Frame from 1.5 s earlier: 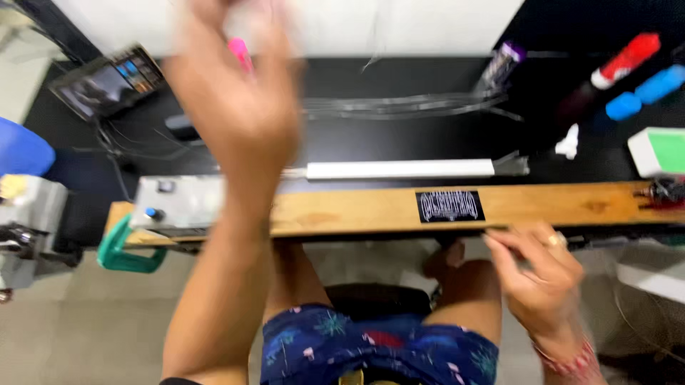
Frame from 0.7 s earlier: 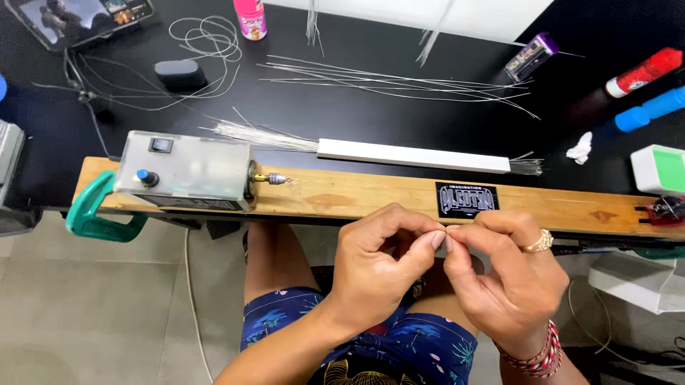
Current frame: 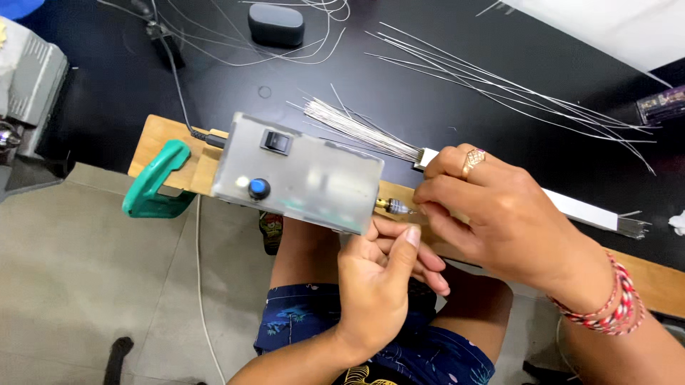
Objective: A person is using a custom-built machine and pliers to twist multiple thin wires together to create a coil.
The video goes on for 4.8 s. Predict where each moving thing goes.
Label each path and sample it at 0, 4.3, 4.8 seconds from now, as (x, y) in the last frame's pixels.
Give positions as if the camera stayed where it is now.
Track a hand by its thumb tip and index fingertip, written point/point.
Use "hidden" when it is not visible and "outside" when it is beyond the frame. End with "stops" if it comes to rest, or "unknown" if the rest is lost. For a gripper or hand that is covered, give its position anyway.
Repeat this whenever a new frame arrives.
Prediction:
thin twisted wire strand: (414, 212) (429, 195) (440, 200)
left hand: (413, 229)/(415, 238) (616, 270)/(616, 266) (635, 275)/(641, 261)

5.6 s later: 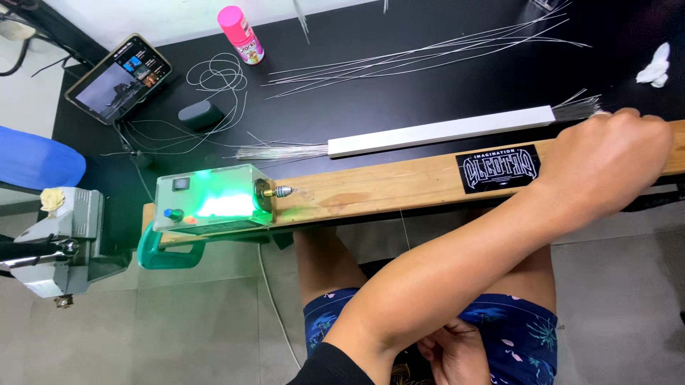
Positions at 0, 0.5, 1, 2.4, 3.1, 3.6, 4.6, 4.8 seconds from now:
thin twisted wire strand: (412, 180) (415, 179) (418, 179) (435, 178) (454, 173) (465, 172) (539, 156) (539, 156)
fine wrapping wire: (406, 230) (414, 226) (423, 223) (450, 219) (461, 215) (472, 210) (514, 260) (512, 255)
left hand: (628, 150)/(635, 154) (628, 148)/(635, 153) (624, 149)/(636, 154) (647, 147)/(653, 151) (649, 148)/(665, 153) (668, 146)/(676, 149) outside (618, 134)/(605, 130)
right hand: (422, 324)/(434, 336) (435, 322)/(433, 322) (444, 318)/(440, 315) (472, 311)/(466, 307) (486, 305)/(479, 301) (499, 303)/(490, 300) (524, 299)/(514, 295) (524, 299)/(518, 296)

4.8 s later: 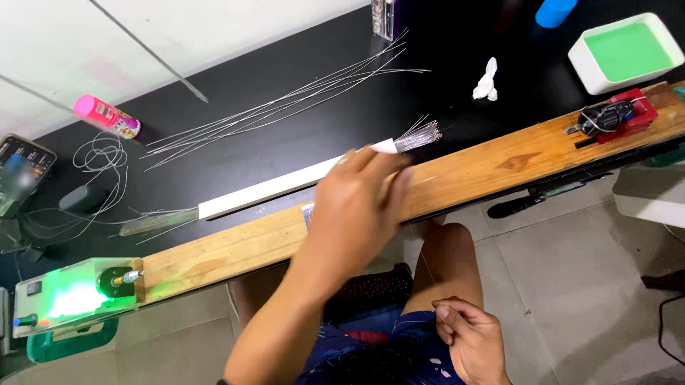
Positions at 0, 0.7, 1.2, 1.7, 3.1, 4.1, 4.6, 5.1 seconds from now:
thin twisted wire strand: (278, 231) (431, 173) (454, 165) (476, 156) (427, 177) (471, 160) (472, 161) (469, 165)
fine wrapping wire: (427, 265) (441, 257) (450, 255) (456, 247) (485, 244) hidden hidden hidden
left hand: (410, 171)/(408, 166) (399, 188)/(401, 187) (418, 182)/(420, 179) (438, 177)/(437, 174) (491, 160)/(489, 159) (527, 149)/(524, 151) (531, 149)/(530, 149) (533, 148)/(532, 148)
right hand: (441, 309)/(436, 305) (458, 305)/(454, 300) (468, 301)/(464, 296) (479, 297)/(474, 292) (509, 287)/(505, 280) (529, 281)/(523, 275) (537, 281)/(530, 274) (540, 282)/(534, 276)

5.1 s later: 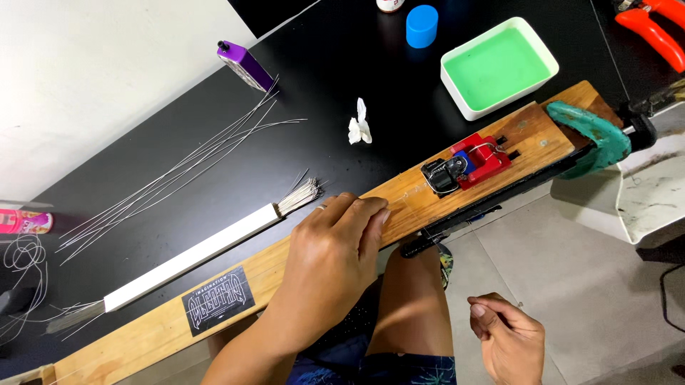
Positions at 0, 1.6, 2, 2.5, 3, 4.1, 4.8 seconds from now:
blue-handled wire cutters: hidden (480, 302) outside outside (104, 380) outside (459, 266)
thin twisted wire strand: (273, 273) hidden (78, 374) outside outside (62, 365) (258, 275)
left hand: (380, 213)/(382, 211) (71, 384)/(51, 363) outside outside outside outside (377, 206)/(373, 198)
right hand: (477, 307)/(472, 300) (478, 296)/(480, 304) outside/(188, 383) outside/(108, 371) outside/(105, 370) outside/(182, 372) (455, 278)/(441, 244)

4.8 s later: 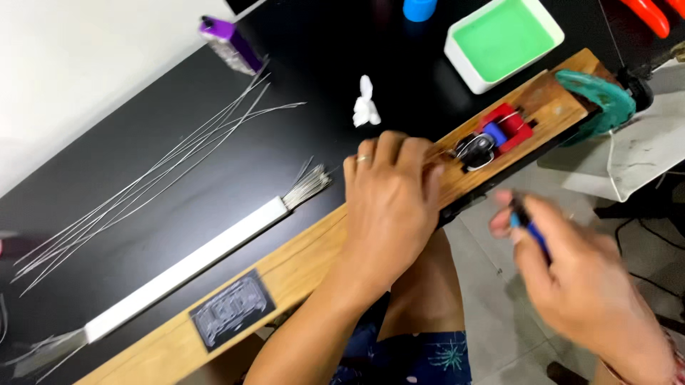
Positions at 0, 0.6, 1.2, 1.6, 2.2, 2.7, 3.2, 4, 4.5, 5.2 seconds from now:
blue-handled wire cutters: (524, 222) (474, 210) (476, 203) (513, 187) (414, 67) (499, 216) (459, 261) (478, 214) (480, 213) (516, 244)
thin twisted wire strand: (294, 263) (307, 250) (310, 245) (304, 240) (210, 189) (332, 197) (460, 205) (451, 197) (448, 200) outside
left hand: (435, 165)/(428, 157) (444, 181)/(438, 182) (445, 175)/(440, 179) (455, 188)/(448, 194) (99, 248)/(95, 235) (294, 275)/(297, 267) (446, 205)/(449, 220) (440, 207)/(443, 218) (438, 208)/(440, 222) outside
right hand: (523, 235)/(499, 202) (495, 240)/(473, 214) (482, 223)/(467, 201) (478, 200)/(481, 184) (380, 80)/(394, 56) (491, 207)/(509, 195) (435, 258)/(437, 249) (470, 225)/(473, 223) (469, 220)/(477, 224) (499, 249)/(491, 233)

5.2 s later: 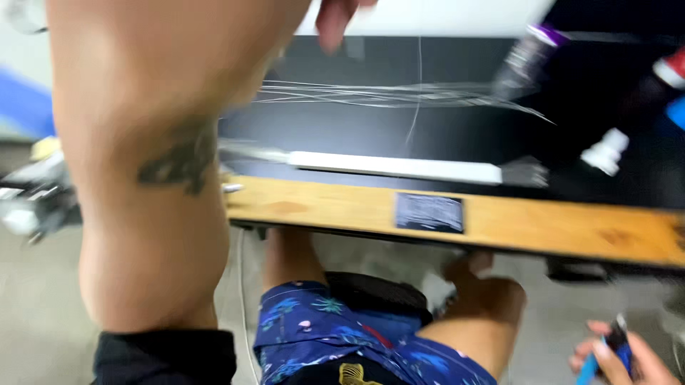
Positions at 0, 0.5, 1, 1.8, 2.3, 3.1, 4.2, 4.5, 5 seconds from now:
blue-handled wire cutters: (612, 348) hidden hidden (658, 324) (640, 292) (652, 281) outside outside hidden
left hand: (311, 20)/(314, 33) (75, 47)/(92, 65) (60, 91)/(38, 100) (671, 257)/outside outside/(674, 238) outside/(679, 237) (660, 272)/(674, 230) (462, 339)/(480, 303) (367, 328)/(361, 318)

